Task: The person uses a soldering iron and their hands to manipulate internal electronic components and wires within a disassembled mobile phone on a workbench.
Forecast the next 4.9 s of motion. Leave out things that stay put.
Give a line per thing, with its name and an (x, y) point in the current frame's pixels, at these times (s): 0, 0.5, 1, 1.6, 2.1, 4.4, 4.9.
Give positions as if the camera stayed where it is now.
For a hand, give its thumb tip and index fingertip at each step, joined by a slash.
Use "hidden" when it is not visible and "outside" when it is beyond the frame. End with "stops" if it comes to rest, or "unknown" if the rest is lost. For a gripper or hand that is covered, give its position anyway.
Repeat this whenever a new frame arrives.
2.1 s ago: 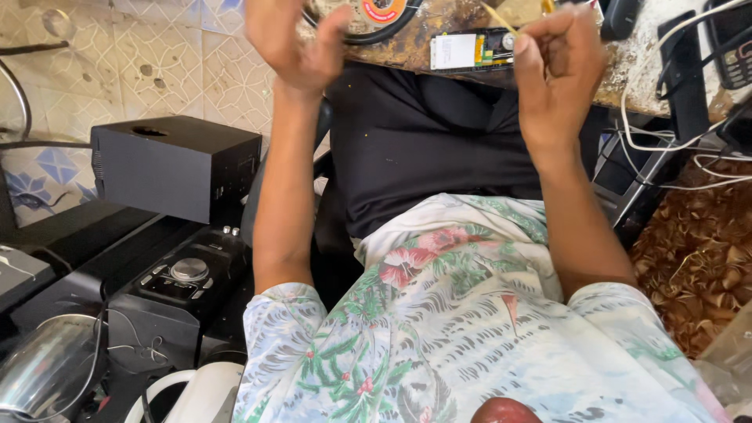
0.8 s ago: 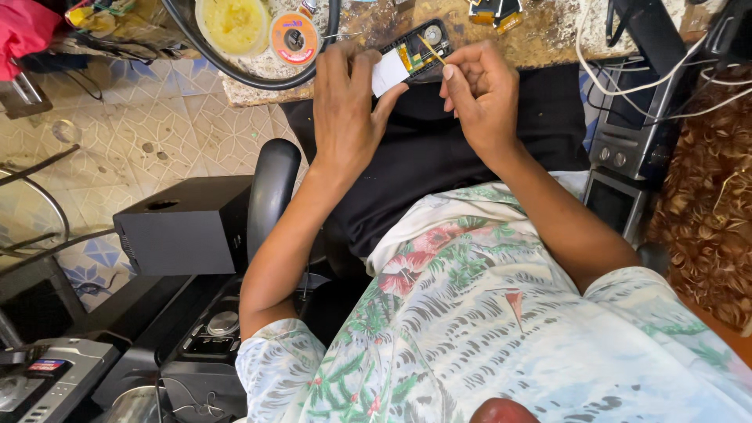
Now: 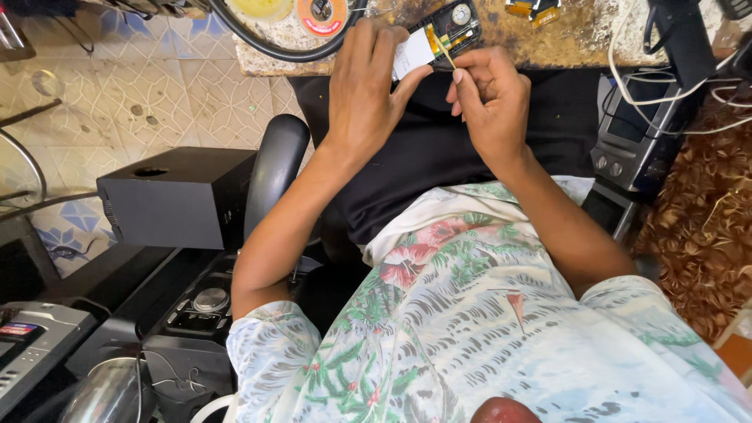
thin wooden stick: (445, 52) (445, 55) (444, 56) (448, 64) (445, 71) hidden hidden
solder spool with orange label: (323, 12) (323, 12) (323, 12) (323, 12) (323, 12) outside (293, 20)
left hand: (432, 65)/(403, 39) (433, 66)/(402, 40) (434, 65)/(402, 39) (431, 64)/(401, 40) (432, 65)/(402, 39) (350, 23)/(330, 3) (322, 25)/(301, 19)
right hand: (458, 69)/(457, 67) (457, 69)/(454, 67) (452, 70)/(451, 64) (453, 90)/(448, 76) (447, 78)/(441, 62) unknown

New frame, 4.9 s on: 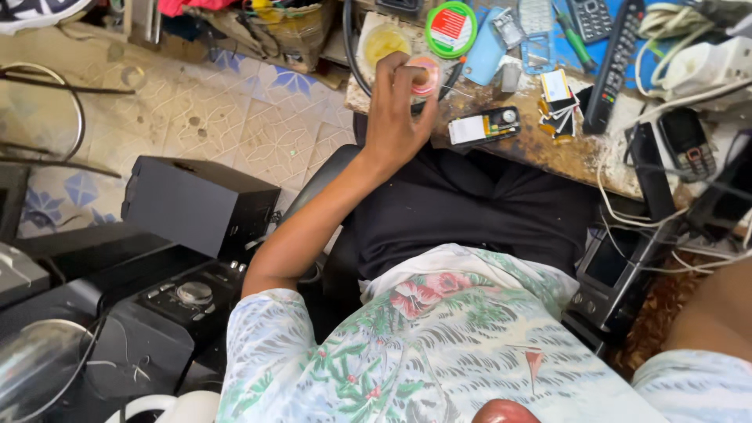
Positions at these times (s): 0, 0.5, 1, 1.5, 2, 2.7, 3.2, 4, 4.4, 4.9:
solder spool with orange label: (423, 78) (427, 102) (440, 132) (440, 135) (439, 136) (438, 137) (432, 117) (415, 76) (413, 87) (413, 87)
soldering iron with taped handle: hidden (640, 220) (608, 190) (605, 189) (602, 189) (598, 189) (602, 188) (746, 227) outside (619, 184)
left hand: (431, 91)/(422, 81) (440, 109)/(424, 75) (460, 131)/(459, 109) (460, 134)/(460, 112) (460, 135)/(460, 113) (460, 135)/(459, 113) (454, 114)/(450, 91) (420, 86)/(439, 72) (468, 130)/(473, 115) (483, 145)/(472, 115)

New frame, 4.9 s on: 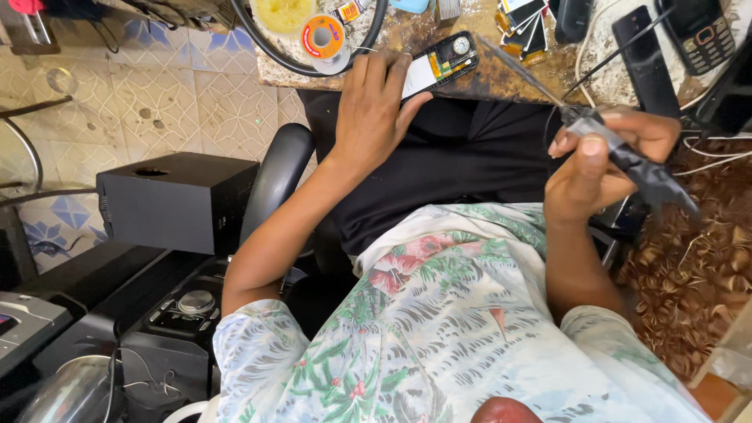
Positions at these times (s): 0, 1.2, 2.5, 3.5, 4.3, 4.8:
white-backed phone screen with ribbon: (418, 75) (433, 67) stops
soldering iron with taped handle: (587, 127) (549, 123) (529, 112) stops
left hand: (430, 93)/(407, 59) (436, 78)/(420, 57) (436, 82)/(421, 52) stops
right hand: (595, 140)/(616, 124) (552, 126)/(565, 120) (532, 116)/(544, 113) stops

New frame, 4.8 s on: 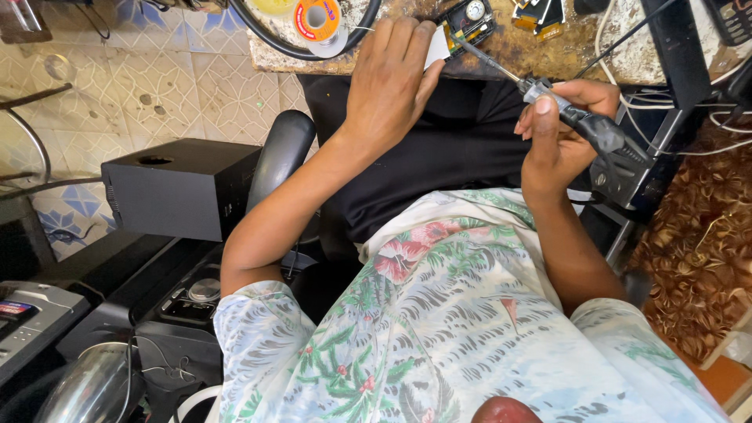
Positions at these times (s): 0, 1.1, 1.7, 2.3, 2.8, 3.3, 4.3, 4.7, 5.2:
white-backed phone screen with ribbon: (437, 46) (438, 45) (424, 37) (420, 32) (420, 33) (421, 32) (418, 21) stops
soldering iron with taped handle: (542, 94) (546, 100) (548, 99) (546, 95) (541, 93) (542, 90) (549, 75) (543, 69) (544, 70)
left hand: (442, 59)/(430, 29) (442, 59)/(429, 28) (435, 44)/(422, 10) (430, 41)/(420, 10) (430, 41)/(420, 11) (431, 41)/(421, 9) (423, 29)/(413, 11) (423, 37)/outside (424, 30)/(409, 8)
right hand: (548, 99)/(560, 95) (553, 101)/(565, 100) (557, 104)/(567, 100) (554, 98)/(564, 96) (550, 97)/(560, 95) (550, 91)/(561, 90) (560, 76)/(573, 73) stops

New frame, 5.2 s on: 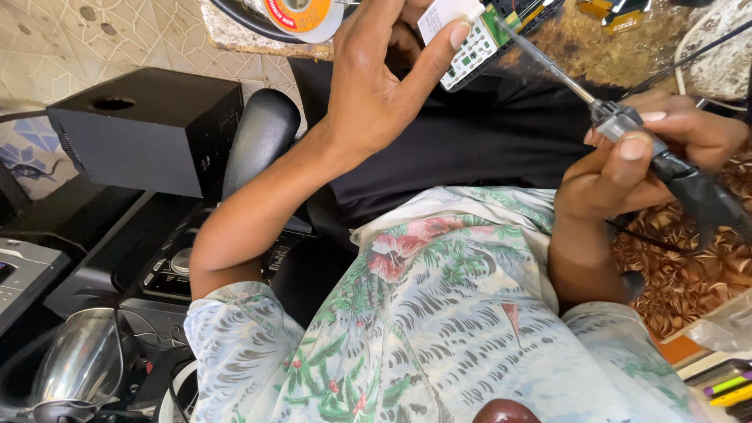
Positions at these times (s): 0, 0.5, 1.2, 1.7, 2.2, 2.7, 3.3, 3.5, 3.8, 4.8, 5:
white-backed phone screen with ribbon: (448, 15) (450, 14) (450, 14) (450, 14) (450, 14) (449, 14) (448, 15) (451, 39) (509, 123) (673, 50) (678, 42)
soldering iron with taped handle: (619, 121) (625, 121) (620, 120) (623, 120) (627, 125) (631, 125) (652, 133) (688, 163) (749, 222) outside outside
left hand: (457, 29)/outside (458, 28)/outside (461, 29)/(439, 8) (460, 28)/outside (461, 30)/outside (458, 32)/outside (458, 32)/outside (468, 78)/(455, 32) (529, 155)/(535, 125) (691, 82)/(698, 43) (692, 68)/(705, 31)
right hand: (639, 138)/(654, 125) (643, 140)/(660, 124) (642, 139)/(656, 122) (642, 138)/(658, 121) (647, 145)/(661, 128) (649, 146)/(663, 129) (667, 158)/(686, 149) (699, 192)/(749, 184) outside outside outside

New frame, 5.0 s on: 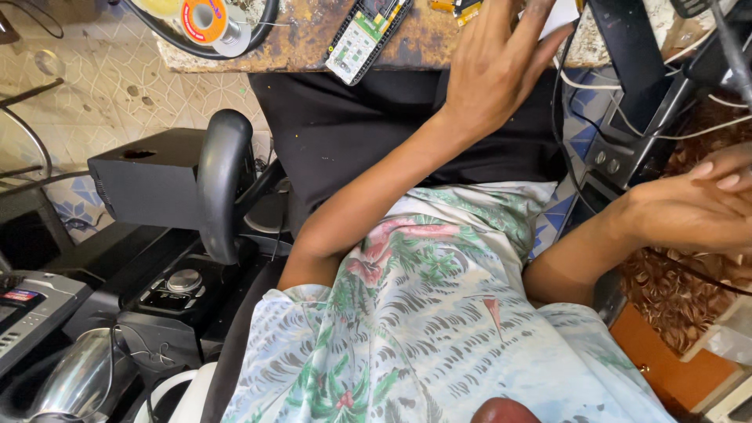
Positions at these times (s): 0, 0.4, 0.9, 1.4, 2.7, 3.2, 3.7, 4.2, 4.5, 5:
white-backed phone screen with ribbon: (562, 14) (548, 22) stops
soldering iron with taped handle: (740, 76) (728, 95) (717, 111) (698, 87) (735, 147) (751, 158) (744, 151) (740, 146) stops
white phone screen with yellow edge: hidden hidden hidden hidden hidden (493, 29) (496, 79) (503, 123) (506, 128) (508, 87)
left hand: (566, 27)/outside (469, 68)/(479, 49) (453, 22)/outside (452, 21)/outside (428, 12)/outside (478, 16)/(487, 7) (482, 83)/(471, 87) (478, 139)/(480, 138) (479, 148)/(480, 146) (485, 97)/(484, 92)
right hand: outside/(729, 210) outside/(723, 193) outside/(716, 189) outside/(704, 173) outside/(713, 200) outside/(722, 196) outside/(715, 191) stops

